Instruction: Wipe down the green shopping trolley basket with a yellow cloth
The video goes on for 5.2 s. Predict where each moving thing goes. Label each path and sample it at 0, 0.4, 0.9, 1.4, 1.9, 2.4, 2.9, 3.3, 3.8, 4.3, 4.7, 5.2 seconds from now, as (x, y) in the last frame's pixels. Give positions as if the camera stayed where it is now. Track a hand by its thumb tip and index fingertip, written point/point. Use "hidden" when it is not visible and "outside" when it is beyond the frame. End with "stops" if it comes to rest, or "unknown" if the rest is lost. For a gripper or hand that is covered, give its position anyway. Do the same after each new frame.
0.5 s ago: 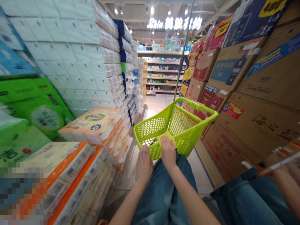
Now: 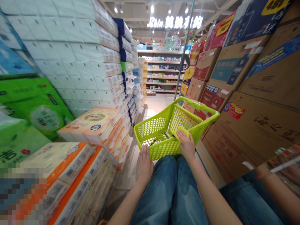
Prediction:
yellow cloth: (182, 133) (154, 143) (165, 139) (180, 136) (165, 140) (154, 144) (164, 139) (171, 138) (155, 144) (164, 139) (176, 135) (155, 143)
right hand: (182, 143)/(175, 133) (154, 153)/(148, 144) (164, 149)/(158, 139) (178, 146)/(172, 135) (169, 150)/(161, 140) (154, 154)/(148, 145) (163, 149)/(158, 140) (173, 148)/(165, 137) (156, 154)/(148, 145) (163, 150)/(157, 140) (176, 145)/(168, 135) (157, 153)/(148, 145)

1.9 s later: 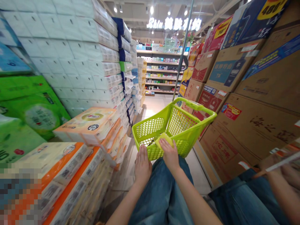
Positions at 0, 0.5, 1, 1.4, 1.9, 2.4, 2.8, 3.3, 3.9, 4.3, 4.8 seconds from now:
yellow cloth: (164, 140) (153, 144) (163, 139) (170, 138) (153, 143) (163, 139) (175, 135) (153, 143) (154, 142) (172, 136) (153, 144)
right hand: (167, 150)/(159, 140) (153, 154)/(146, 145) (162, 149)/(156, 139) (171, 147)/(163, 137) (154, 153)/(147, 145) (161, 150)/(156, 140) (175, 145)/(167, 135) (156, 153)/(147, 144) (154, 152)/(149, 142) (173, 146)/(165, 136) (151, 154)/(145, 145)

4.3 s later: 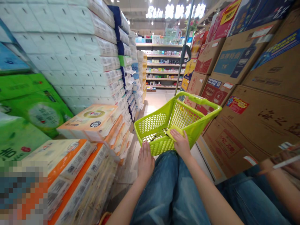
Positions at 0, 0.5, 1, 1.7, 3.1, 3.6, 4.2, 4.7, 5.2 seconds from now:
yellow cloth: (175, 132) (155, 140) (174, 133) (177, 131) (170, 134) (155, 140) (176, 132) (166, 136) (155, 139)
right hand: (176, 142)/(168, 132) (154, 150)/(148, 141) (173, 143)/(167, 133) (178, 139)/(170, 131) (173, 144)/(165, 133) (155, 151)/(149, 141) (175, 142)/(169, 131) (169, 145)/(160, 136) (155, 148)/(149, 139)

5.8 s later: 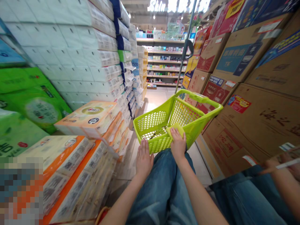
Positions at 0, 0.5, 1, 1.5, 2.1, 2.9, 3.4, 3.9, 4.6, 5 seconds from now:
yellow cloth: (176, 130) (178, 129) (154, 137) (162, 133) (180, 128) (178, 130) (164, 134) (153, 138) (155, 136) (177, 130)
right hand: (175, 141)/(168, 129) (178, 140)/(170, 129) (155, 146)/(148, 138) (162, 142)/(156, 133) (178, 138)/(171, 127) (177, 140)/(171, 129) (168, 145)/(159, 134) (155, 148)/(148, 138) (156, 146)/(150, 137) (177, 140)/(169, 129)

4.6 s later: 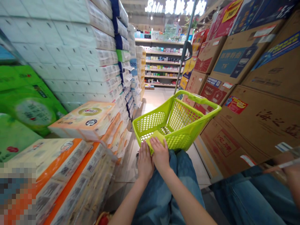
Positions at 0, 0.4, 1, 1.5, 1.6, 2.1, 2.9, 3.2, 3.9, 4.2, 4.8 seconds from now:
yellow cloth: (156, 138) (178, 131) (169, 132) (154, 139) (156, 138) (167, 134) (179, 130) (154, 139) (167, 135) (155, 140) (164, 136)
right hand: (157, 148)/(151, 139) (178, 141)/(170, 130) (171, 142)/(164, 132) (154, 149)/(148, 139) (156, 149)/(148, 140) (166, 145)/(160, 134) (177, 140)/(171, 129) (152, 148)/(147, 140) (166, 145)/(160, 134) (153, 150)/(147, 141) (162, 146)/(157, 136)

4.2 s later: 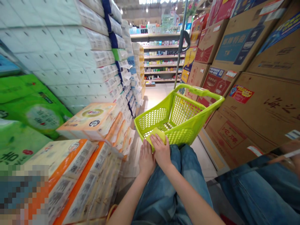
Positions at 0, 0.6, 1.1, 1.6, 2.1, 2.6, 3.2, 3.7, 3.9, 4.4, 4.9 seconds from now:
yellow cloth: (156, 136) (165, 132) (178, 126) (155, 136) (182, 124) (164, 132) (156, 136) (171, 128) (155, 135) (170, 129) (175, 127)
right hand: (155, 146)/(149, 137) (164, 141)/(158, 132) (179, 137)/(171, 126) (153, 146)/(147, 137) (182, 134)/(175, 124) (168, 141)/(159, 133) (156, 145)/(149, 138) (171, 138)/(164, 129) (154, 145)/(147, 137) (169, 140)/(162, 129) (177, 137)/(168, 127)

